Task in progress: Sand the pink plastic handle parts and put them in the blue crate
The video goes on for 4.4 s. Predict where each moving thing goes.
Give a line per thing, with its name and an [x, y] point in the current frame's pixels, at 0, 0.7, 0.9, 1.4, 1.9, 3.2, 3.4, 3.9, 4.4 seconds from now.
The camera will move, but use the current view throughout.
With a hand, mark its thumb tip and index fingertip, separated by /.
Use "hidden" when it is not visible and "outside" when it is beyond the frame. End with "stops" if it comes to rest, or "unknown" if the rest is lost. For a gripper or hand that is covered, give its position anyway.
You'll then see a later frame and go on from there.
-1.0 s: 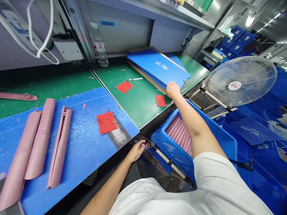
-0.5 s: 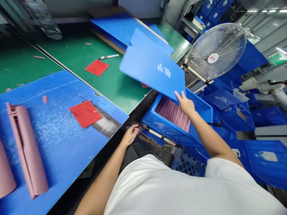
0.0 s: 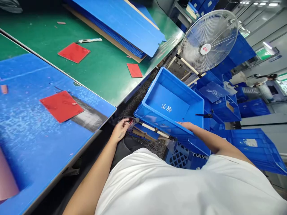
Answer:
bunch of three pink handle parts: [5, 176] [5, 176] [5, 176] outside outside [103, 85] [117, 81] [161, 102] hidden
left hand: [131, 124]/[129, 120] [128, 124]/[131, 120] [123, 133]/[125, 127] outside outside [118, 101]/[110, 93] [126, 99]/[118, 87] [134, 126]/[129, 117] [129, 126]/[125, 119]
right hand: [177, 129]/[175, 123] [156, 92]/[151, 82] [122, 119]/[126, 118] [119, 121]/[122, 121] [119, 118]/[122, 120] [116, 121]/[111, 113] [129, 105]/[125, 98] [158, 105]/[161, 108] unknown

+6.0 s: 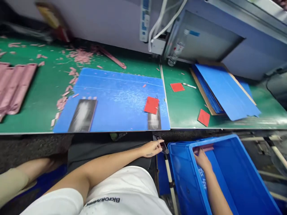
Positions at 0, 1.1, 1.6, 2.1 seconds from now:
batch of several pink handle shells: [13, 88] [13, 88] [13, 88] [33, 87]
left hand: [162, 150]/[165, 143] outside/[140, 208] [10, 107]/[16, 96] [8, 94]/[12, 87]
right hand: [196, 150]/[198, 150] [189, 131]/[190, 136] unknown

